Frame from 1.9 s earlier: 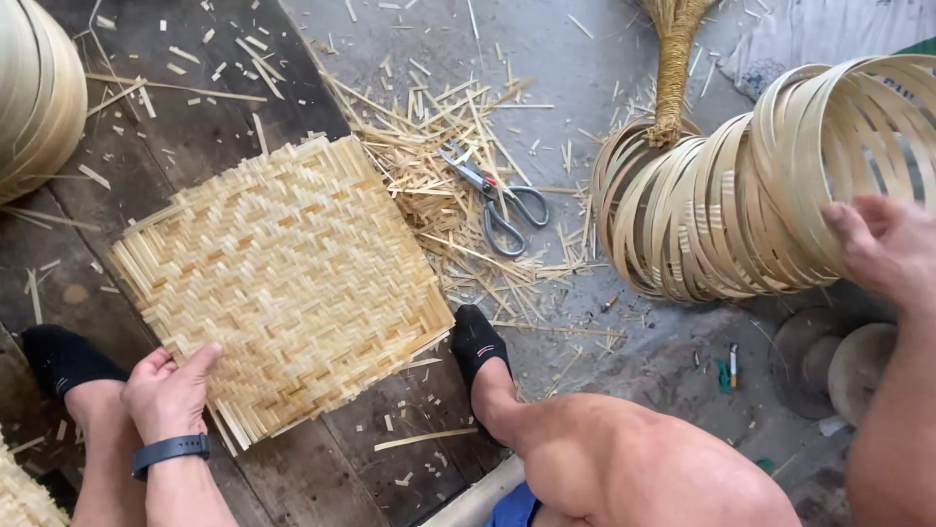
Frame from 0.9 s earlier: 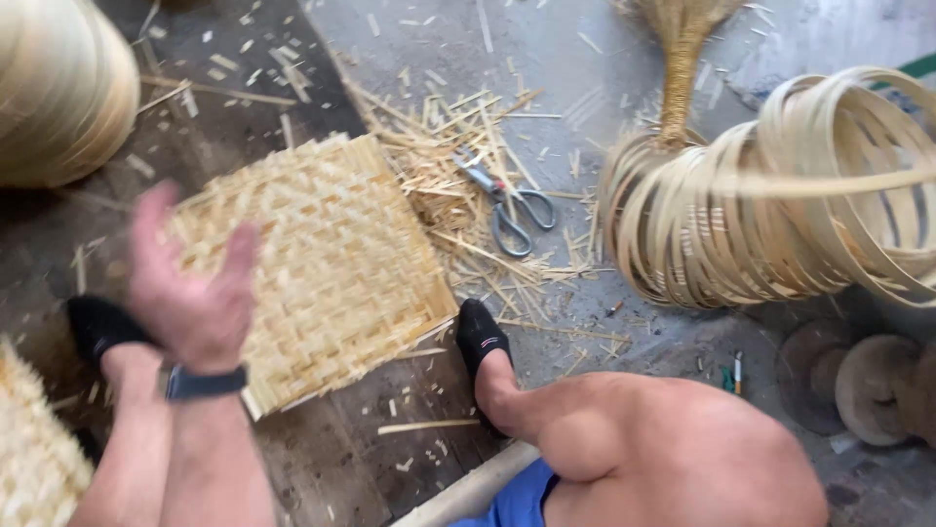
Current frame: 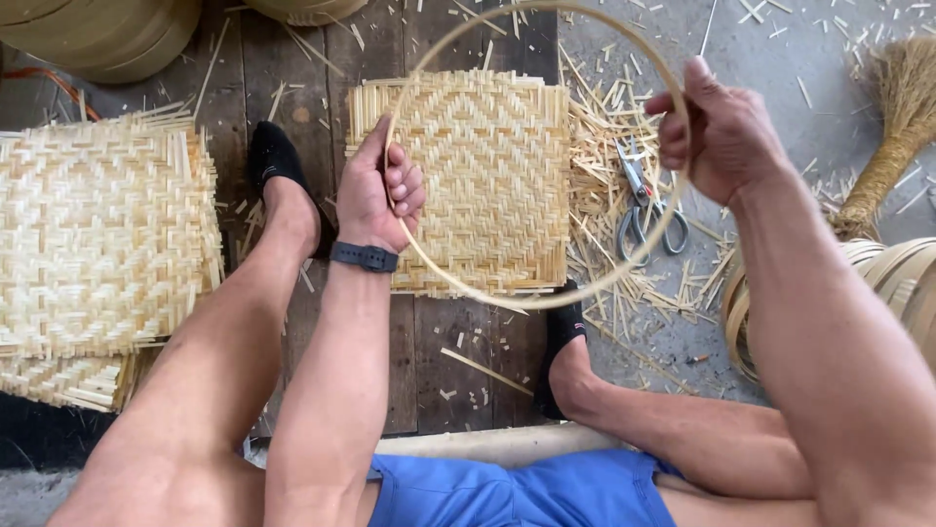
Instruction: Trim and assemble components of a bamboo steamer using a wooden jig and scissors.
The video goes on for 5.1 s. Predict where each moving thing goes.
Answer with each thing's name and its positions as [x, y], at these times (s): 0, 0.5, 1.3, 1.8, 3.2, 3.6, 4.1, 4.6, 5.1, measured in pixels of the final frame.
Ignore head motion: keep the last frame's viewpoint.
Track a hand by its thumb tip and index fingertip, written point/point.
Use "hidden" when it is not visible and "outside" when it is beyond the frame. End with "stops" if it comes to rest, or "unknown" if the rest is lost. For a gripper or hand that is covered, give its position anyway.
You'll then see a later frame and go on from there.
square woven bamboo mat: [462, 186] [462, 186] [462, 186] [462, 186] [483, 172] [486, 197] [475, 181] [473, 199] [461, 181]
thin bamboo hoop: [537, 154] [515, 155] [472, 174] [478, 173] [481, 181] [485, 201] [474, 184] [472, 201] [461, 182]
left hand: [377, 121]/[386, 163] [351, 146]/[371, 173] [375, 183]/[366, 171] [381, 187]/[375, 181] [473, 76]/[471, 69] [480, 75]/[461, 109] [453, 55]/[444, 83] [378, 100]/[387, 117] [352, 155]/[353, 182]
right hand: [703, 59]/[671, 110] [664, 82]/[662, 132] [567, 168]/[573, 161] [572, 160]/[578, 155] [450, 270]/[455, 210] [523, 83]/[520, 99] [553, 100]/[545, 147] [579, 109]/[566, 149] [611, 164]/[616, 190]

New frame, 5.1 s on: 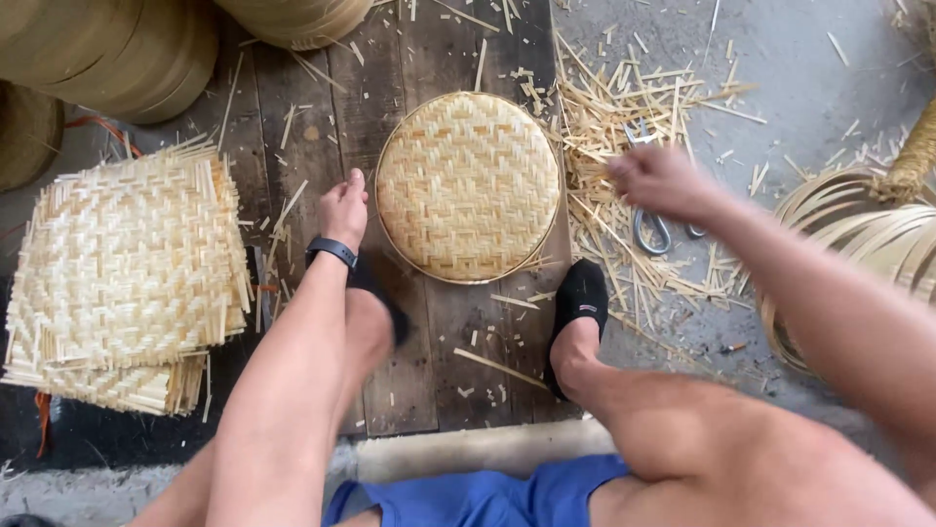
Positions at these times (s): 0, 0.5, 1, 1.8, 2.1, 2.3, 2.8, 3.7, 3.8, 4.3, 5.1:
square woven bamboo mat: [468, 186] [479, 144] [507, 192] [493, 176] [492, 182] [493, 187] [496, 185] [486, 198] [486, 200] [485, 203] [490, 195]
thin bamboo hoop: [468, 187] [480, 140] [507, 192] [493, 177] [492, 183] [493, 187] [496, 185] [486, 198] [486, 200] [485, 205] [490, 195]
round wooden jig: hidden hidden [509, 193] [493, 178] [492, 183] [493, 187] [496, 185] [486, 198] [486, 200] [485, 205] [490, 195]
grey-handled scissors: [657, 214] [657, 214] [660, 177] [608, 174] [609, 179] [589, 155] [591, 152] [568, 141] [577, 152] [590, 162] [567, 148]
left hand: [357, 172]/[363, 196] [333, 162]/[356, 150] [467, 162]/[418, 142] [540, 209]/[538, 148] [535, 218]/[542, 159] [533, 222]/[543, 162] [518, 237]/[550, 189] [533, 230]/[507, 179] [520, 235]/[506, 180] [496, 250]/[513, 199] [543, 212]/[501, 148]
right hand: [611, 161]/[622, 187] [634, 134]/[591, 152] [634, 203]/[653, 193] [602, 204]/[634, 181] [620, 201]/[639, 199] [600, 181]/[630, 169] [605, 174]/[631, 168] [589, 175]/[617, 149] [609, 176]/[624, 166] [611, 178]/[626, 171] [580, 174]/[608, 153]

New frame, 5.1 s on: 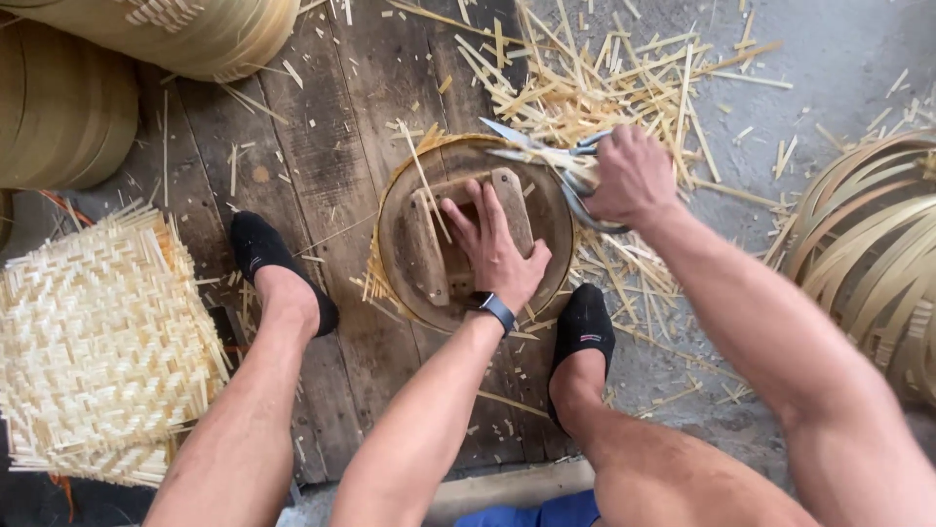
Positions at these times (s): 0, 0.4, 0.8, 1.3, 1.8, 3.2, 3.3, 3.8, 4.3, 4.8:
grey-handled scissors: [563, 160] [583, 155] [596, 164] [580, 158] [617, 154] [614, 171] [606, 168] [589, 163] [578, 158] [617, 158]
left hand: [540, 241]/[481, 181] [526, 262]/[505, 182] [506, 281]/[525, 210] [497, 289]/[527, 238] [544, 252]/[485, 205] [501, 296]/[510, 228] [500, 299]/[514, 233] [487, 310]/[517, 256] [469, 310]/[513, 270] [460, 314]/[501, 287]
right hand: [584, 184]/[617, 155] [595, 181]/[632, 160] [602, 185]/[636, 164] [594, 181]/[626, 158] [630, 189]/[657, 166] [635, 185]/[659, 178] [617, 187]/[650, 170] [607, 191]/[640, 162] [598, 188]/[637, 154] [622, 186]/[657, 175]

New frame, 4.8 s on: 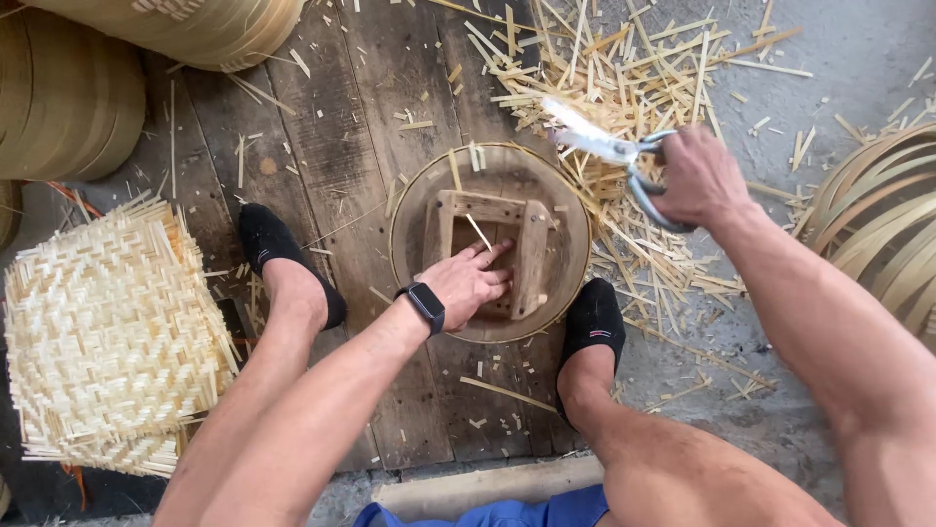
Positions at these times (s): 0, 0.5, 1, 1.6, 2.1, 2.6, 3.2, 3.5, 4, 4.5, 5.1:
square woven bamboo mat: hidden hidden hidden hidden hidden hidden hidden [483, 187] [514, 219] outside hidden
thin bamboo hoop: [490, 242] [488, 242] [501, 243] [500, 237] [489, 249] [496, 220] [495, 227] [510, 188] [514, 218] outside hidden
round wooden jig: [490, 243] [488, 243] [500, 247] [499, 241] [490, 250] [497, 218] [498, 221] [541, 188] [812, 190] [820, 207] [486, 205]
grey-handled scissors: [626, 152] [634, 131] [672, 177] stops
left hand: [462, 310]/[504, 284] [463, 305]/[505, 288] [545, 133]/[530, 146] [455, 148]/[433, 170] [406, 217]/[398, 218] [420, 269]/[414, 269] [457, 301]/[448, 296] [471, 291]/[441, 251] [457, 289]/[462, 286] [445, 64]/[471, 62] [385, 219]/[383, 222]
right hand: [630, 183]/[666, 172] [655, 168]/[688, 166] [590, 216]/[593, 217] [595, 239]/[604, 246] [580, 267]/[590, 261] [592, 242]/[596, 229] [580, 252]/[595, 240] [526, 214]/[529, 183] [882, 245]/[824, 193] [890, 273]/[858, 225] [594, 223]/[565, 237]

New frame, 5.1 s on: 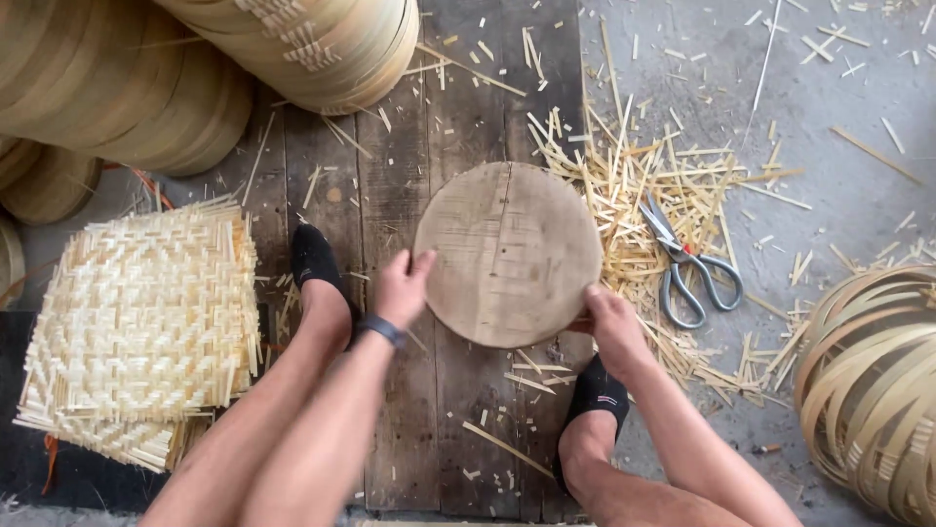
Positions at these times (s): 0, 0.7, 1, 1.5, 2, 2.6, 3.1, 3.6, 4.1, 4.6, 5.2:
square woven bamboo mat: [146, 310] [161, 272] [308, 169] [157, 318] [503, 249] [505, 254] [559, 272] [510, 252] [479, 241] [502, 248] [502, 248]
thin bamboo hoop: hidden hidden hidden hidden hidden hidden hidden hidden outside outside [602, 232]
left hand: [420, 250]/[414, 254] [169, 260]/[168, 275] [321, 240]/[323, 225] [310, 320]/[307, 306] [511, 374]/[510, 356] [421, 271]/[406, 269] [514, 351]/[512, 343] [424, 266]/[411, 255] [410, 256]/[393, 245] [483, 215]/[445, 174] [417, 224]/[456, 218]
right hand: [602, 283]/[574, 293] [581, 309]/[571, 327] [589, 309]/[579, 320] [603, 301]/[592, 309] [637, 263]/[612, 257] [539, 308]/[554, 259] [506, 321]/[507, 273] [618, 296]/[635, 254] outside outside [826, 201]/[769, 212]

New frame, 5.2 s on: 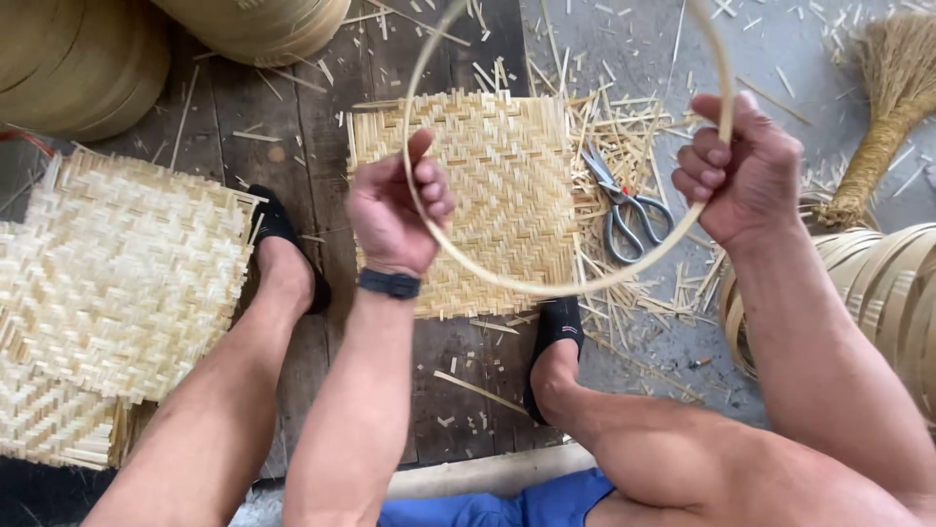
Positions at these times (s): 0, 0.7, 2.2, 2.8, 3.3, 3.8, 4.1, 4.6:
square woven bamboo mat: [465, 202] [465, 202] [465, 202] [465, 202] [466, 180] [457, 191] [457, 201] [451, 204]
thin bamboo hoop: [567, 124] [474, 163] [459, 193] [457, 192] [464, 184] [455, 184] [456, 196] [450, 199]
left hand: [384, 142]/[423, 133] [333, 148]/[344, 156] [372, 215]/[362, 203] [377, 186]/[359, 167] [441, 89]/[444, 90] [436, 88]/[429, 118] [438, 95]/[429, 127] [381, 125]/[385, 158]
right hand: [744, 89]/[700, 108] [602, 153]/[606, 130] [552, 184]/[559, 177] [482, 235]/[502, 175] [443, 208]/[447, 176] [465, 80]/[472, 99] [512, 106]/[512, 150] [515, 112]/[520, 147]

